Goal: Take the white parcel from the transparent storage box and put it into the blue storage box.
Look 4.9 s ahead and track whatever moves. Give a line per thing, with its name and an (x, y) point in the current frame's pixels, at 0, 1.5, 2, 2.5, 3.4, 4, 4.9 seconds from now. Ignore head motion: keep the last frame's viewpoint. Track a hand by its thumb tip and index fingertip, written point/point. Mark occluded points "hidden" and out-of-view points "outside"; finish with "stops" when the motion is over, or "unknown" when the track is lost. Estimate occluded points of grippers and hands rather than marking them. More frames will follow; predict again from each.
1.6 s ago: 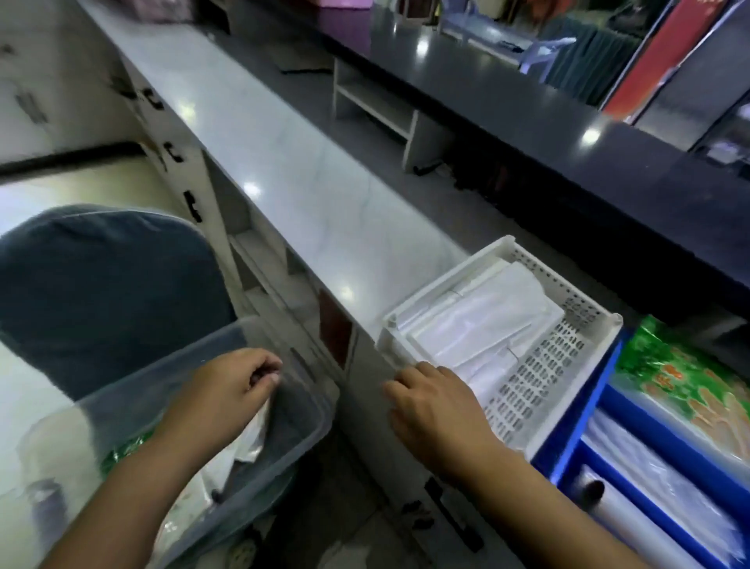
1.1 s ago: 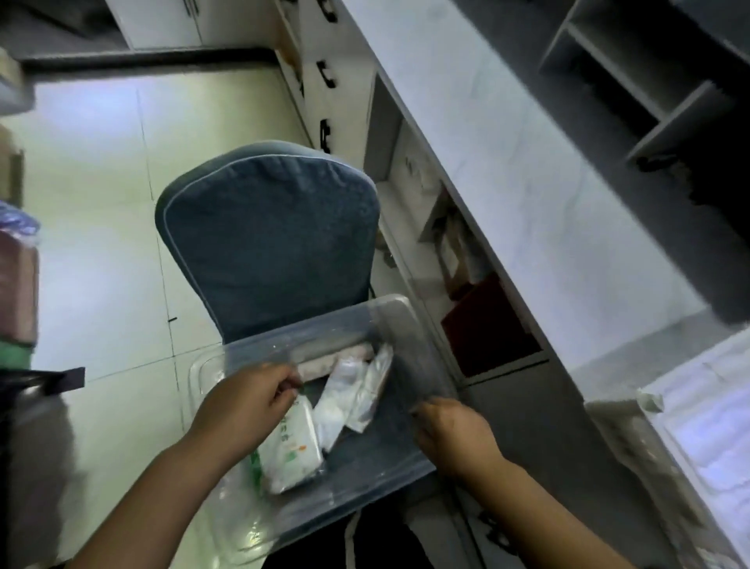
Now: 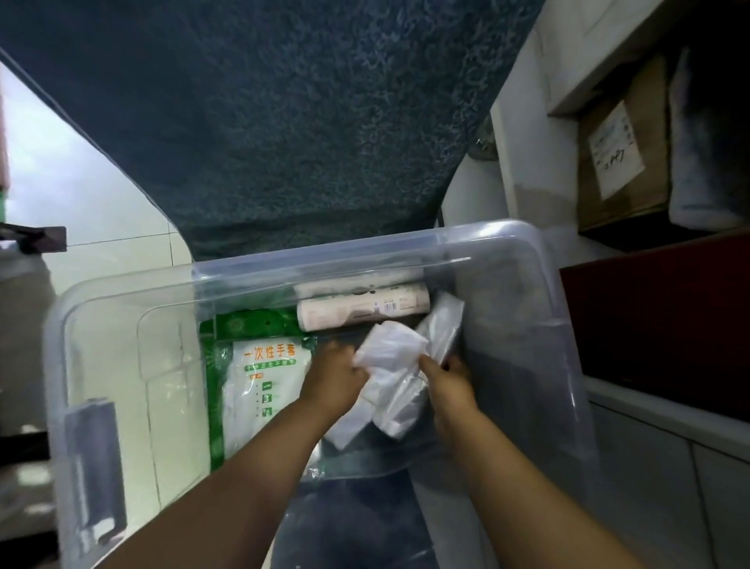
white parcel of plastic bags: (393, 375) outside hidden hidden hidden hidden outside

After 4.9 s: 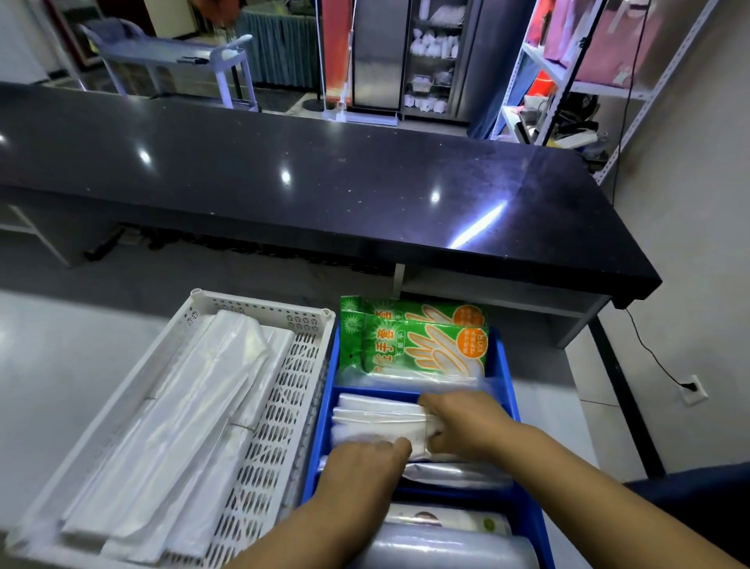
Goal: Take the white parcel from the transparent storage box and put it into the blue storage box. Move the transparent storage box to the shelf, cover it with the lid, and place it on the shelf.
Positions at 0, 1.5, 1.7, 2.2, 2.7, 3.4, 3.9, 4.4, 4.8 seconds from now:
white parcel of plastic bags: (404, 425) (419, 414) (415, 415) (432, 408) stops
clear pack of plastic bags: (422, 473) (420, 459) (415, 460) (391, 472) stops
left hand: (386, 464)/(397, 456) (359, 446)/(379, 423) (345, 470)/(358, 450) (214, 503)/(209, 492) outside outside outside outside outside
right hand: (430, 439)/(422, 414) (470, 448)/(463, 436) (472, 442)/(468, 438) (352, 454)/(361, 449) outside outside outside outside outside

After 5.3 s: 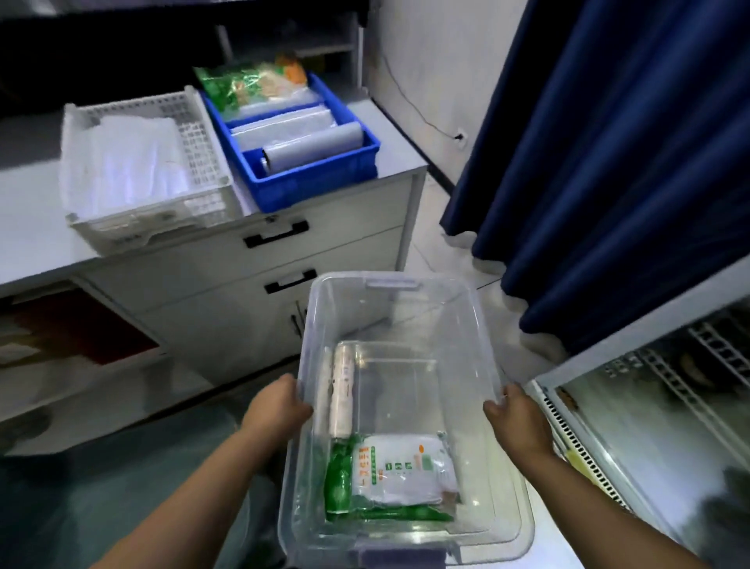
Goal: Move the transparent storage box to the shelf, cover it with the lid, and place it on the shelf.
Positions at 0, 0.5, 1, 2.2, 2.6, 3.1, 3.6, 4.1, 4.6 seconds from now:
transparent storage box: (404, 422) (497, 335) (530, 207) (422, 74) (384, 51) (336, 28) (281, 12) outside outside
left hand: (305, 405)/(294, 401) (427, 274)/(422, 268) (475, 143)/(467, 139) (384, 43)/(382, 43) (347, 23)/(345, 23) (307, 8)/(305, 7) (253, 0)/(250, 0) outside outside
right hand: (488, 402)/(497, 398) (596, 312)/(607, 317) (615, 177)/(620, 179) (460, 32)/(463, 34) (413, 11)/(416, 10) outside outside outside outside

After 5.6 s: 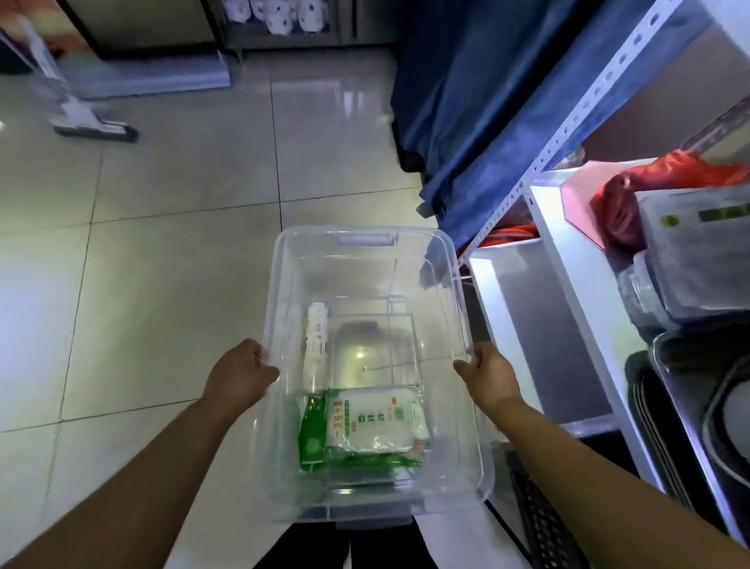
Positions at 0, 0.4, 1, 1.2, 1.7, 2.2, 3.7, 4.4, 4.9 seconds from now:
transparent storage box: (369, 375) (371, 332) (375, 323) stops
transparent box lid: (558, 423) (558, 423) (558, 423) (558, 423) (558, 423) (562, 428) (377, 316) (380, 326) (378, 325)
left hand: (275, 370)/(267, 360) (311, 338)/(307, 332) (334, 339)/(330, 333) (335, 340)/(331, 334) (362, 310)/(363, 302) (409, 319)/(416, 314) (349, 322)/(345, 319) (335, 339)/(325, 335) (356, 362)/(370, 331)
right hand: (457, 360)/(468, 354) (431, 327)/(436, 326) (428, 324)/(429, 324) (431, 326)/(431, 324) (471, 339)/(471, 327) (573, 411)/(602, 426) (389, 368)/(402, 365) (398, 386)/(421, 380) (383, 388)/(409, 406)

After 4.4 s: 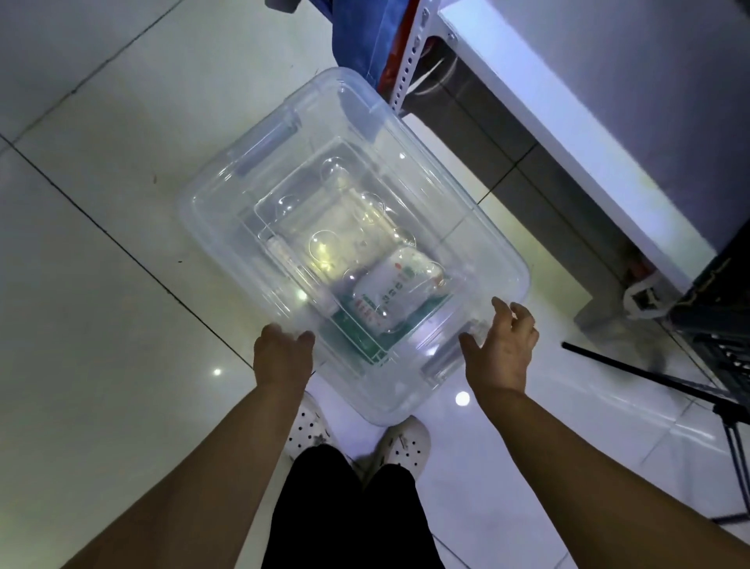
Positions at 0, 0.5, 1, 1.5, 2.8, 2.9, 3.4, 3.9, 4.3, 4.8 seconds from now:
transparent storage box: (354, 252) (354, 252) (354, 252) (354, 252) (357, 275) (363, 276) (583, 232) outside outside outside
transparent box lid: (354, 244) (354, 246) (356, 247) (368, 256) (357, 267) (362, 268) (579, 203) outside outside outside
left hand: (306, 333)/(283, 335) (373, 345)/(359, 278) (377, 346)/(368, 279) (307, 214)/(270, 155) (299, 331)/(269, 334) (296, 331)/(272, 330) (379, 235)/(310, 182) outside outside outside
right hand: (465, 332)/(497, 299) (442, 351)/(492, 343) (444, 348)/(456, 366) (378, 285)/(394, 246) (480, 253)/(487, 242) (495, 255)/(503, 242) outside outside outside outside

